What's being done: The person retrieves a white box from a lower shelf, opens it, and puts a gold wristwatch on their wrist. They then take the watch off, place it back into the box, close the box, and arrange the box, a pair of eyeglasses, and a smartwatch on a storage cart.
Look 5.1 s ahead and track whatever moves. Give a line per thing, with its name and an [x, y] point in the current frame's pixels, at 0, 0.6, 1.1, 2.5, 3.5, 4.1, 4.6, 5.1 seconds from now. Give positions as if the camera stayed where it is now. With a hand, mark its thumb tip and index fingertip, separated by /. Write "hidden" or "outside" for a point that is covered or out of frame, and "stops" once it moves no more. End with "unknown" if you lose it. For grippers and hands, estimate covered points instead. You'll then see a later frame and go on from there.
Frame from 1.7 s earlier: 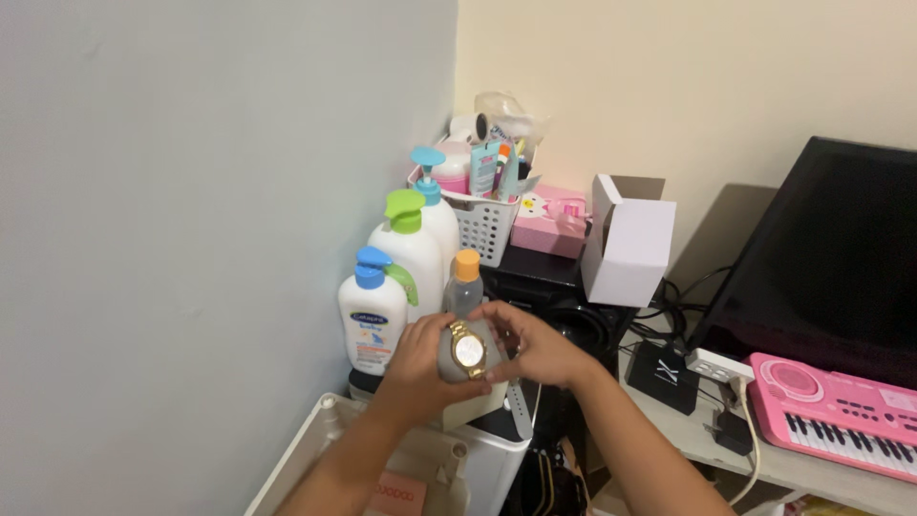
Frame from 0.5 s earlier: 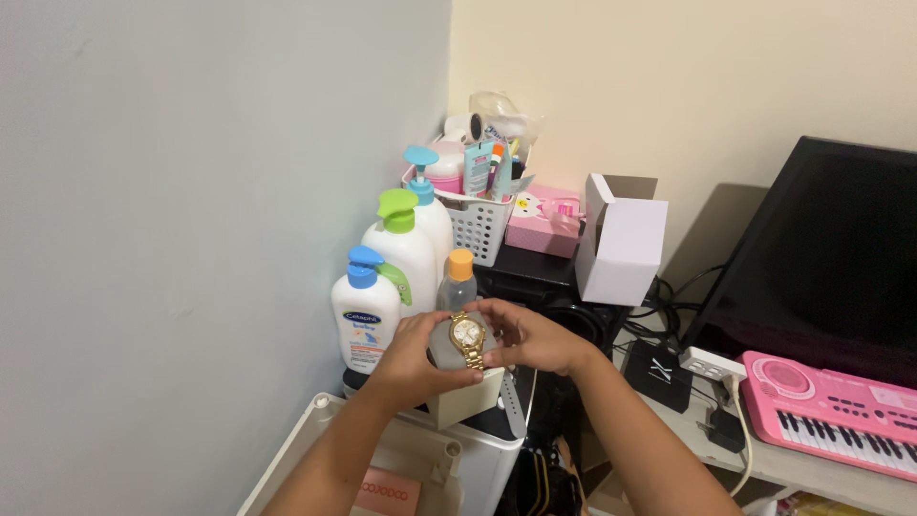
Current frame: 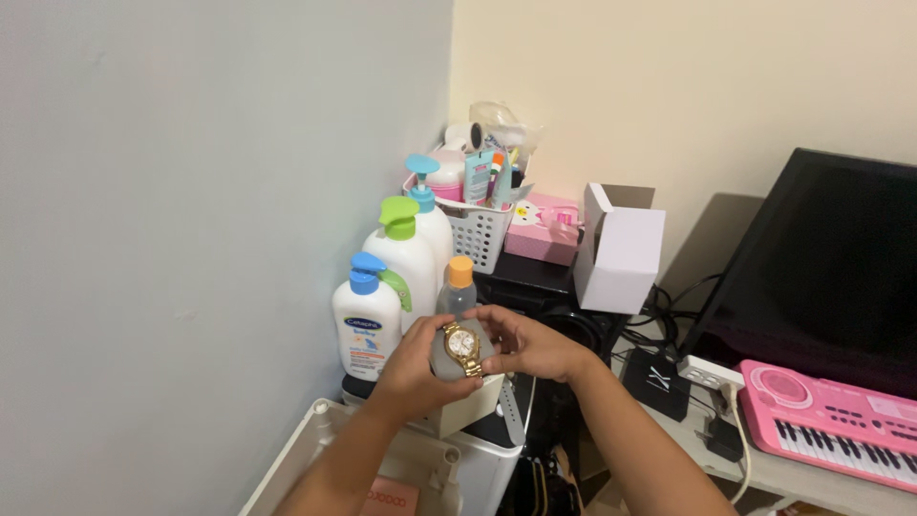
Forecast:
left hand: [476, 385]/[452, 318] [482, 379]/[448, 322] [478, 375]/[449, 324] [477, 379]/[445, 320] [460, 405]/[430, 323] [471, 395]/[433, 329] [466, 395]/[432, 323] [463, 386]/[434, 334]
right hand: [483, 369]/[463, 316] [481, 369]/[459, 315] [486, 369]/[457, 320] [488, 380]/[453, 318] [491, 378]/[457, 324] [492, 388]/[459, 335] [493, 379]/[457, 335] [492, 371]/[462, 340]

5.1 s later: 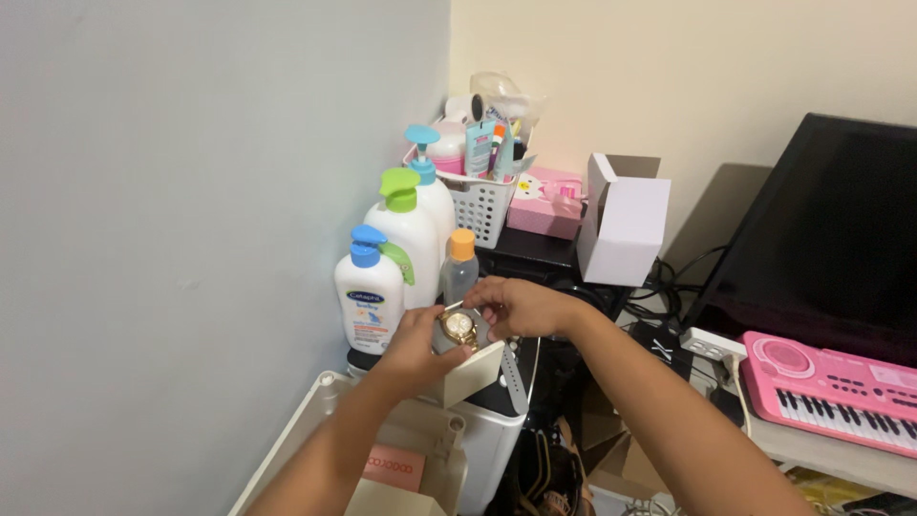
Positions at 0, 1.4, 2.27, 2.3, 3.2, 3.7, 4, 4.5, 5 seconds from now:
gold wristwatch on gray cushion: [458, 325] [462, 338] [454, 344] [452, 344] [473, 313] [471, 299] [454, 285] [446, 283] [452, 293]
cream watch box base: [468, 368] [465, 374] [466, 365] [464, 365] [474, 316] [471, 302] [454, 286] [443, 287] [452, 297]
cream watch box lid: [393, 500] [393, 500] [393, 500] [393, 500] [393, 500] [387, 511] [489, 448] [522, 401] [538, 419]
left hand: [467, 354]/[438, 305] [451, 329]/[438, 316] [457, 397]/[416, 330] [457, 396]/[415, 328] [459, 367]/[433, 274] [464, 359]/[423, 260] [445, 343]/[410, 244] [441, 338]/[396, 243] [447, 351]/[411, 253]
right hand: [495, 340]/[465, 310] [475, 362]/[458, 325] [464, 360]/[454, 331] [464, 359]/[453, 330] [449, 515]/[444, 461] outside/[476, 424] [522, 503]/[515, 348] [532, 424]/[489, 294] [537, 430]/[479, 301]

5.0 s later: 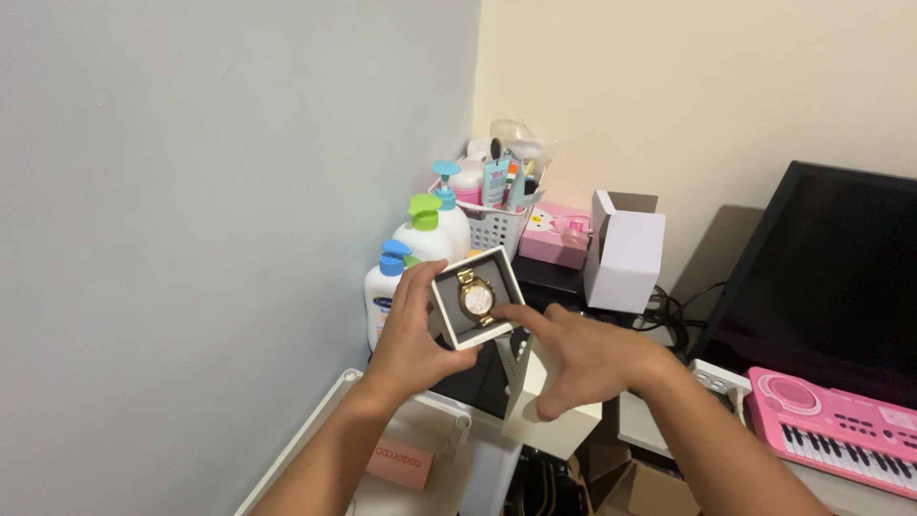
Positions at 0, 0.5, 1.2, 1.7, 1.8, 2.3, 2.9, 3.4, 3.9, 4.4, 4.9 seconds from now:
gold wristwatch on gray cushion: [477, 298] [480, 304] [485, 326] [472, 354] [464, 364] [411, 389] [459, 356] [470, 344] [471, 344] hidden hidden
cream watch box base: [477, 300] [482, 305] [487, 327] [473, 354] [465, 364] [411, 390] [460, 356] [471, 346] [471, 348] [467, 370] [477, 385]
cream watch box lid: [547, 406] [588, 361] [591, 324] [554, 346] [543, 354] [496, 367] [554, 335] [566, 331] [556, 327] [501, 323] [480, 328]
left hand: [471, 350]/[444, 263] [470, 353]/[449, 265] [470, 367]/[463, 286] [453, 402]/[448, 312] [445, 416]/[439, 318] [393, 452]/[383, 346] [447, 398]/[431, 315] [458, 390]/[443, 307] [463, 383]/[439, 310] [465, 379]/[442, 318] [465, 367]/[438, 301]
right hand: [547, 417]/[501, 307] [629, 406]/[577, 311] [613, 377]/[632, 281] [576, 388]/[578, 294] [569, 394]/[569, 300] [531, 409]/[516, 309] [576, 391]/[586, 290] [587, 391]/[604, 293] [579, 388]/[595, 292] [538, 364]/[523, 281] [515, 354]/[497, 280]

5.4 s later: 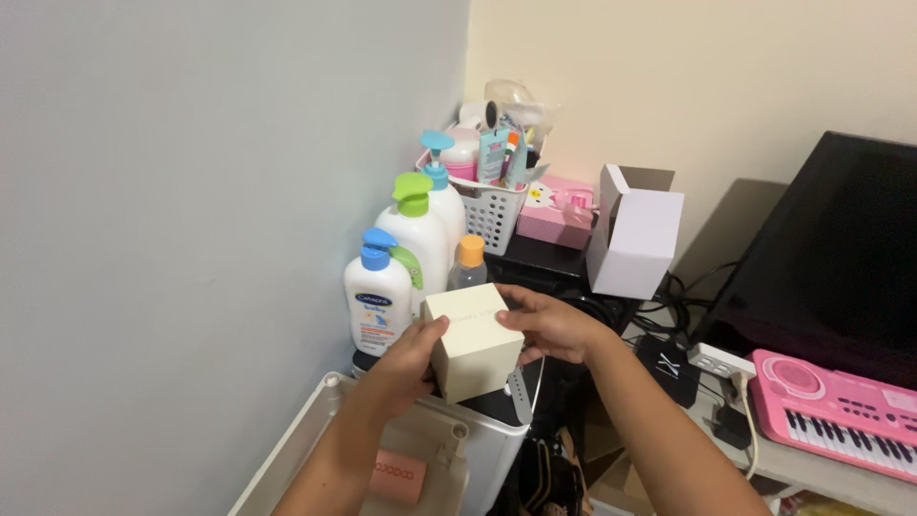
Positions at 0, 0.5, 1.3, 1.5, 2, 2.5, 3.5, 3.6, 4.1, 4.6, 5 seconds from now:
cream watch box lid: [473, 338] [475, 345] [424, 386] [393, 444] outside outside outside outside outside stops
pink-framed eyeglasses: outside outside outside outside outside outside [266, 512] [282, 512] outside outside outside
pink rectangular case with lettering: [396, 476] [396, 476] [396, 476] [396, 476] [396, 476] [396, 476] [396, 476] [396, 476] [364, 461] [344, 442] [363, 439]
left hand: [442, 317]/[450, 324] [447, 331]/[457, 337] [393, 390]/[391, 365] [358, 453]/[345, 442] outside outside [269, 504]/[250, 510] [284, 502]/[263, 509] [280, 514]/[262, 509] [276, 508]/[254, 508] [275, 491]/[260, 487]
right hand: [499, 314]/[488, 292] [495, 325]/[489, 302] [445, 341]/[426, 320] [403, 394]/[388, 372] [377, 469]/[358, 448] [436, 458]/[393, 426] [342, 504]/[367, 493] [338, 498]/[364, 497] [392, 456]/[402, 453] [385, 452]/[371, 440] [386, 456]/[378, 431]

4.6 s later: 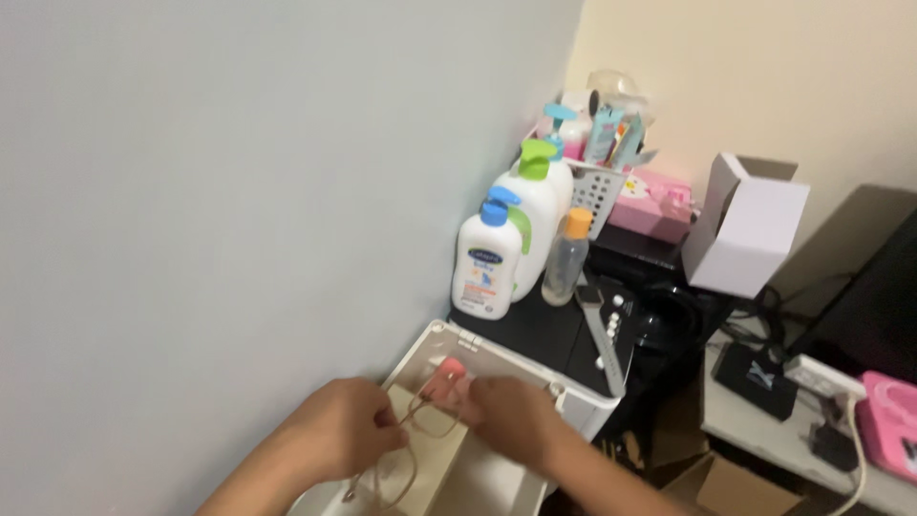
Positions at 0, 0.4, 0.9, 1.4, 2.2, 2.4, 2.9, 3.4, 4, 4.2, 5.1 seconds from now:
cream watch box lid: [415, 459] [415, 459] [415, 459] [415, 459] [416, 452] [418, 440] [418, 433] [386, 431] stops
pink-framed eyeglasses: [404, 437] [414, 412] [419, 418] [476, 452] [460, 447] [459, 446] [462, 434] [461, 435] [439, 457] stops
pink rectangular case with lettering: [450, 397] [466, 408] [491, 405] [485, 399] stops
smartwatch with gray strap: [589, 297] [589, 297] [589, 297] [589, 297] [589, 297] [589, 297] [589, 297] [589, 297] [589, 297] [589, 297] [626, 326]
left hand: [402, 440]/[379, 439] [405, 422]/[388, 419] [408, 431]/[389, 441] [475, 480]/[459, 478] [364, 448]/[369, 443] [372, 440]/[376, 434] [372, 439]/[379, 435] outside/[406, 507] [488, 514]/[462, 479] [504, 475]/[479, 442] [507, 454]/[505, 425]
right hand: [483, 413]/[470, 401] [489, 415]/[481, 392] [508, 407]/[500, 387] [519, 408]/[504, 395] [503, 419]/[491, 418] [500, 424]/[491, 418] [500, 414]/[494, 408] [495, 423]/[484, 403] [611, 291]/[609, 280] [599, 285]/[607, 273] [617, 364]/[617, 299]

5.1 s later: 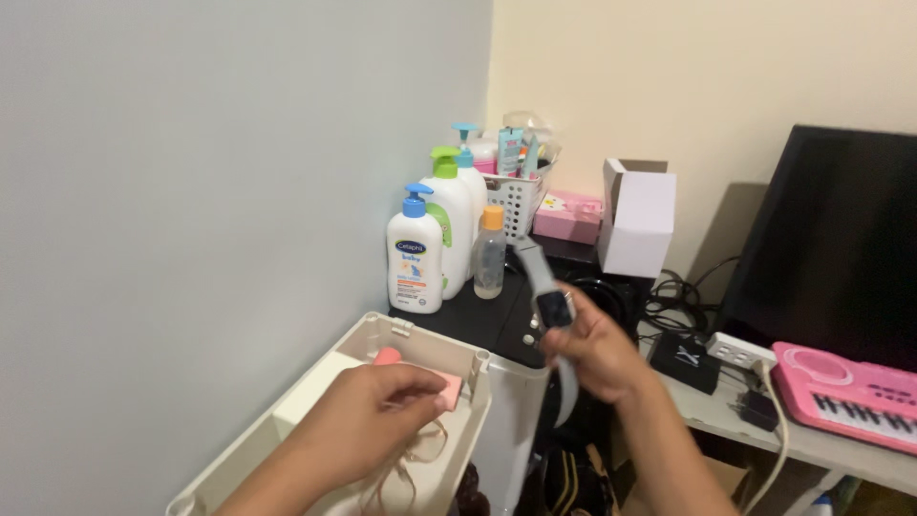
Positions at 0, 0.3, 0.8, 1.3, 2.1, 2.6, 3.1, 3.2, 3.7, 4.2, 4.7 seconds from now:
smartwatch with gray strap: [553, 308] [462, 415] [428, 453] [438, 460] [491, 457] [487, 461] [497, 471] [494, 466] [493, 469] [506, 466] [502, 476]
left hand: [440, 402]/[443, 387] [410, 366]/[383, 338] [382, 401]/[377, 382] [401, 394]/[397, 377] [524, 502]/[516, 429] [479, 416]/[498, 456] [478, 424]/[505, 442] [474, 424]/[499, 447] [468, 427]/[505, 443] [483, 432]/[508, 450] [478, 435]/[510, 436]
right hand: [547, 339]/[544, 286] [472, 461]/[448, 370] [397, 473]/[396, 433] [429, 501]/[417, 436] outside/[472, 454] outside/[464, 465] [525, 447]/[490, 432] [521, 443]/[490, 427] [530, 433]/[466, 467] [481, 468]/[474, 464] [514, 454]/[476, 473]

